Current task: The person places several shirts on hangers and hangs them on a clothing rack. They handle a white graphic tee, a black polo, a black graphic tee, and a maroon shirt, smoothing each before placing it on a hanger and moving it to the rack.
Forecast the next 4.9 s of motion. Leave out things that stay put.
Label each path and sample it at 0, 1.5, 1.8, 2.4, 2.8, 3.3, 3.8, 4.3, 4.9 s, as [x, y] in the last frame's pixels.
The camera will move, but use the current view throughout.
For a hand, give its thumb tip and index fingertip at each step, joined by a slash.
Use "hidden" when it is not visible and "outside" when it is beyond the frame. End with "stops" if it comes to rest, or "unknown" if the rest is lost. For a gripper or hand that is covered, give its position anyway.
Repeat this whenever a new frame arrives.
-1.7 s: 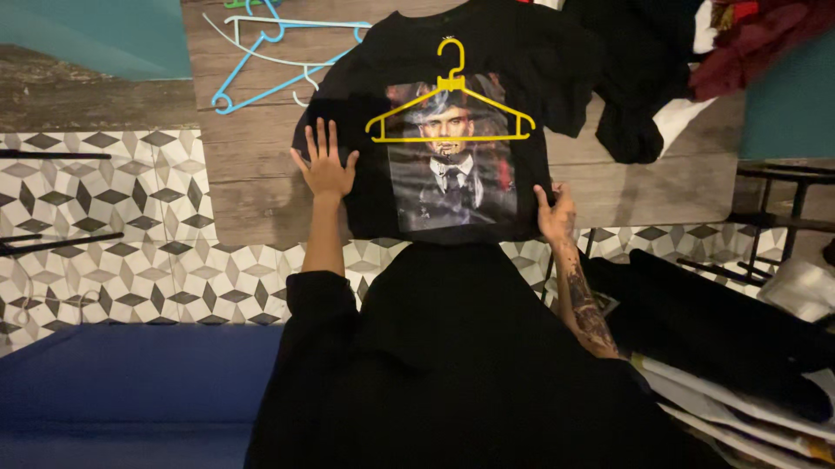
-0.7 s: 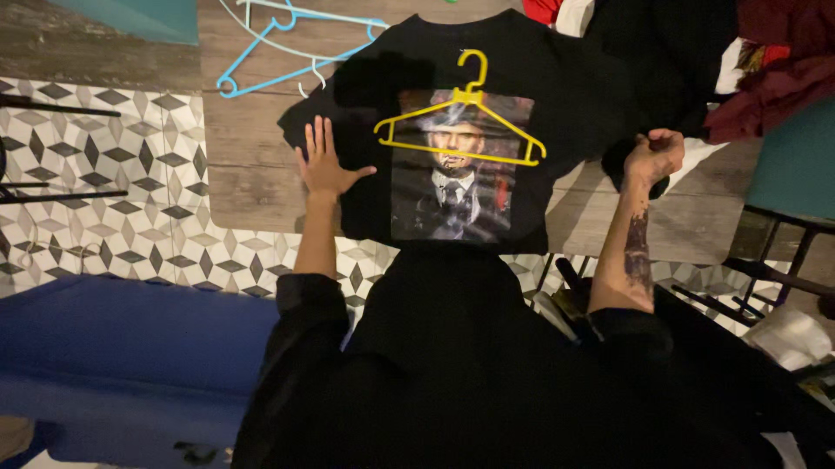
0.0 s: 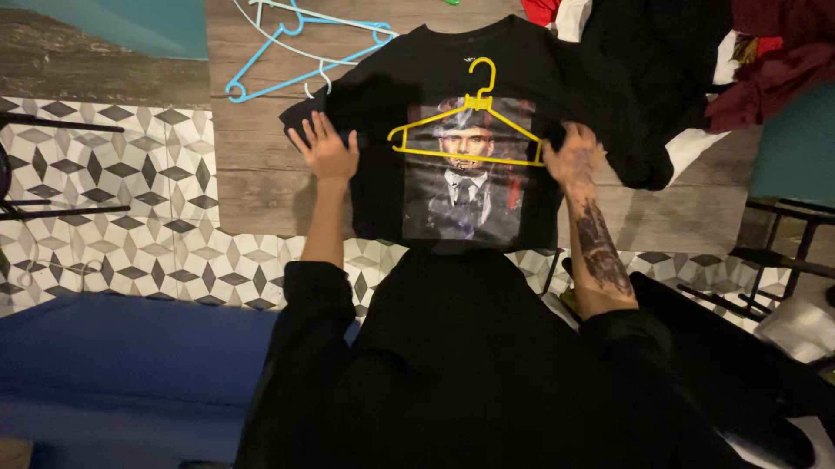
black graphic T-shirt: [463, 146] [464, 121] [468, 123] [467, 107] [471, 110] [465, 122] [468, 117] [469, 114] [491, 115]
yellow plastic hanger: [475, 120] outside outside outside [486, 4] [532, 11] [495, 18] outside [532, 9]
left hand: [353, 130]/[319, 108] [461, 67]/[464, 63] [472, 63]/[471, 48] [481, 56]/[482, 50] [476, 50]/[474, 46] [432, 86]/[434, 63] [457, 49]/[459, 40] [444, 33]/[441, 16] [448, 37]/[460, 16]
right hand: [542, 143]/[561, 121] outside outside outside [505, 8]/outside [549, 22]/[554, 10] [506, 25]/[516, 15] [498, 10]/outside [586, 45]/[600, 7]

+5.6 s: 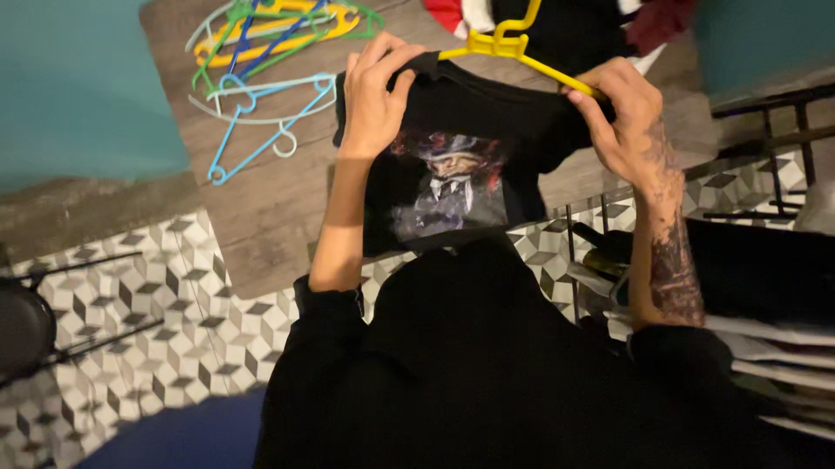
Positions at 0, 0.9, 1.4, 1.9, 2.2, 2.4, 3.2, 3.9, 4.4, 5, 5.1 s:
black graphic T-shirt: [454, 159] [608, 228] [723, 255] [764, 220] [775, 209] [770, 209] [663, 214] stops
yellow plastic hanger: [498, 50] [825, 192] outside outside outside outside [777, 215] stops
left hand: [413, 73]/[418, 52] [617, 94]/[629, 79] outside outside outside outside outside [614, 210]/[617, 203] [505, 106]/[513, 89] [497, 38]/outside [496, 40]/outside
right hand: [574, 92]/[580, 90] outside outside outside outside outside outside [821, 221]/outside [729, 175]/[776, 172] [551, 66]/[575, 44] [564, 22]/[586, 1]

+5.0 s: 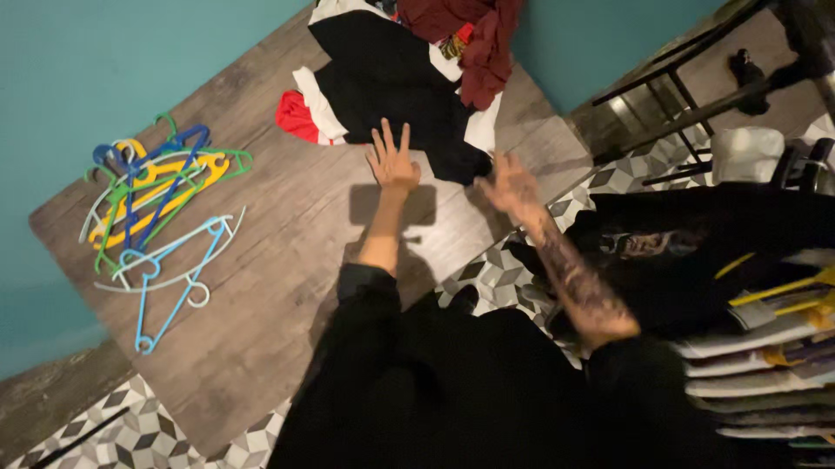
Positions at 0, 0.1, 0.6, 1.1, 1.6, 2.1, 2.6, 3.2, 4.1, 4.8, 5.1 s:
maroon shirt: [470, 33] [470, 33] [467, 34] [502, 14] [453, 206] [423, 254] [371, 281] [335, 252] [341, 234] [342, 271] [333, 327]
left hand: [414, 166]/[404, 126] [414, 167]/[408, 130] [417, 168]/[405, 131] [421, 164]/[407, 135] [422, 219]/[413, 205] [381, 319]/[376, 298] [298, 335]/[287, 340] [259, 320]/[225, 326] [320, 328]/[312, 311] [247, 331]/[249, 326] [210, 348]/[214, 337]
right hand: [479, 183]/[495, 152] [474, 136]/[487, 106] [489, 41]/[508, 30] outside [466, 214]/[453, 168] [432, 304]/[410, 273] [425, 268]/[410, 244] [374, 222]/[368, 211] [399, 260]/[393, 243] [394, 240]/[393, 241] [378, 293]/[380, 293]

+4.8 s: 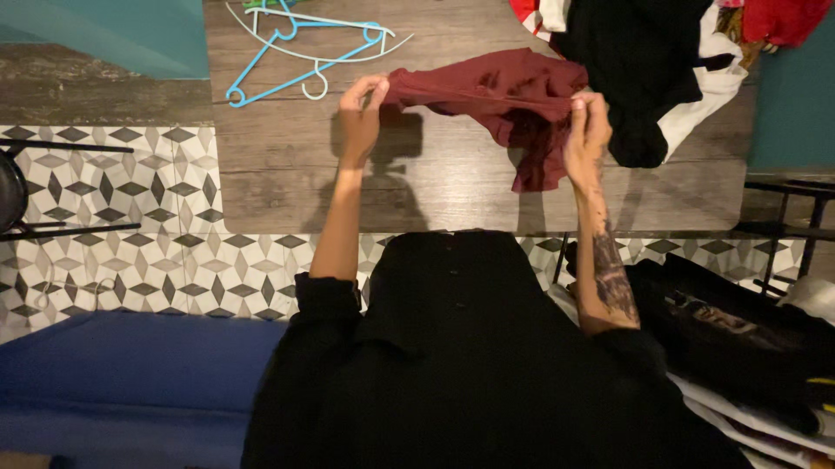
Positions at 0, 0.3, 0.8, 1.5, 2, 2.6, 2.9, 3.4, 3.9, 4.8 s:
maroon shirt: [502, 98] [509, 117] [500, 158] [587, 75] [461, 97] [449, 127] [439, 122] [450, 123] stops
green plastic hanger: hidden hidden hidden hidden hidden hidden hidden outside outside [445, 43]
left hand: [382, 84]/[385, 82] [384, 50]/[390, 46] [473, 98]/[457, 65] [445, 136]/[438, 142] [429, 118]/[404, 95] [393, 153]/[389, 148] [401, 163]/[391, 134] [413, 159]/[400, 128] [412, 157]/[398, 126] [407, 168]/[400, 128]
right hand: [578, 102]/[571, 104] [603, 104]/[594, 110] [470, 95]/[472, 77] [750, 34]/[739, 18] [529, 96]/[559, 69] [541, 198]/[540, 176] [489, 103]/[496, 74] outside outside [498, 81]/[504, 81]

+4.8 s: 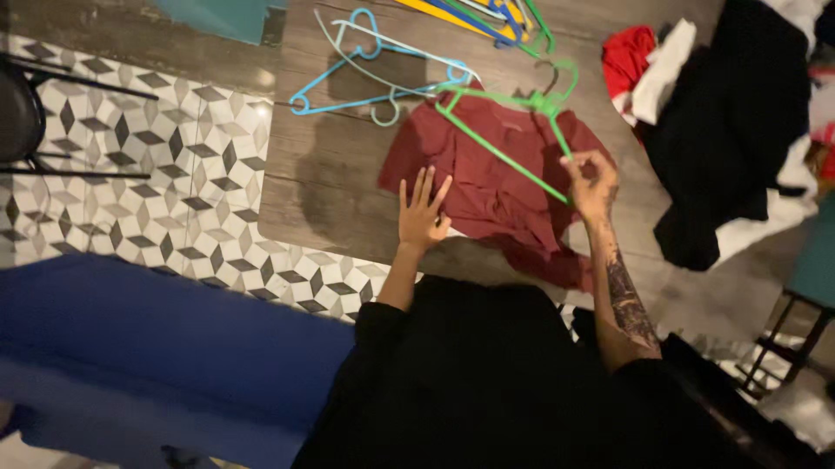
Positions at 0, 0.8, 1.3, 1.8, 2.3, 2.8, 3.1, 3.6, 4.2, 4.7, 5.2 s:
maroon shirt: [496, 182] [466, 208] [467, 198] [457, 206] [449, 207] [453, 210] [457, 226] [461, 228] [490, 235] [519, 238] [533, 228]
green plastic hanger: [528, 124] [503, 233] stops
left hand: [444, 216]/[450, 178] [449, 271]/[418, 253] [451, 256]/[444, 251] [423, 260]/[420, 254] [404, 245]/[385, 239] [401, 269]/[390, 256] [388, 269]/[377, 258] [377, 283]/[369, 274] [442, 253]/[422, 218] [506, 233]/[512, 198] [498, 224]/[502, 202]
right hand: [563, 160]/[570, 161] [494, 307]/[518, 296] [478, 281]/[493, 278] [457, 298]/[458, 288] [483, 278]/[474, 273] [456, 297]/[465, 297] [484, 300]/[475, 283] [545, 309]/[546, 298] [566, 284]/[569, 279] [641, 247]/[648, 259] [696, 248]/[701, 244]

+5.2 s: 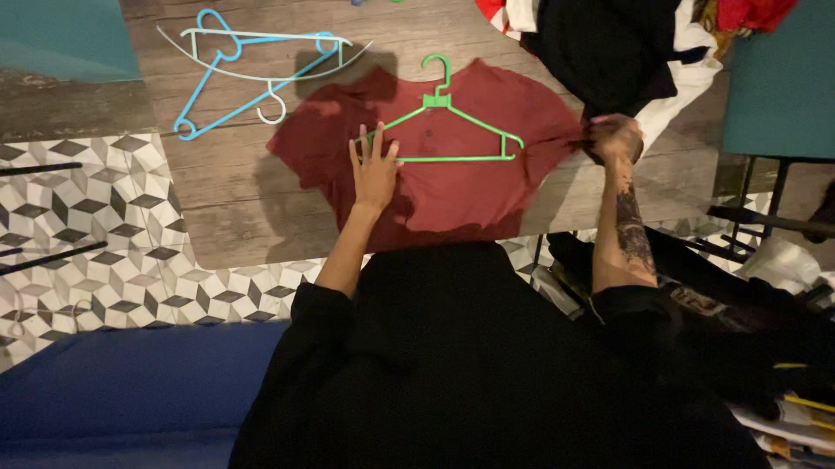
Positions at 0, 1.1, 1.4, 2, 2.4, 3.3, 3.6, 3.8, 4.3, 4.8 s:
maroon shirt: [437, 156] [422, 165] [422, 165] [428, 161] [423, 163] [429, 170] [433, 171] [432, 170] [419, 163] [422, 166]
green plastic hanger: [437, 122] [430, 119] [452, 75] [479, 38] [456, 26] [451, 84] [463, 96] [471, 96] [414, 65] [416, 77]
left hand: [400, 164]/[395, 142] [395, 159]/[389, 134] [393, 123]/[378, 104] [433, 116]/[436, 104] [431, 123]/[437, 112] [427, 133]/[424, 128] [411, 146]/[404, 138] [381, 140]/[382, 135] [398, 120]/[397, 92] [400, 125]/[380, 92]
right hand: [593, 120]/[597, 114] [438, 122]/[449, 93] [473, 56]/[475, 44] [508, 37]/[513, 27] [486, 28]/[490, 15] [474, 84]/[478, 74] [489, 89]/[491, 79] [493, 94]/[494, 81] [422, 69]/[432, 49] [500, 121]/[509, 101]

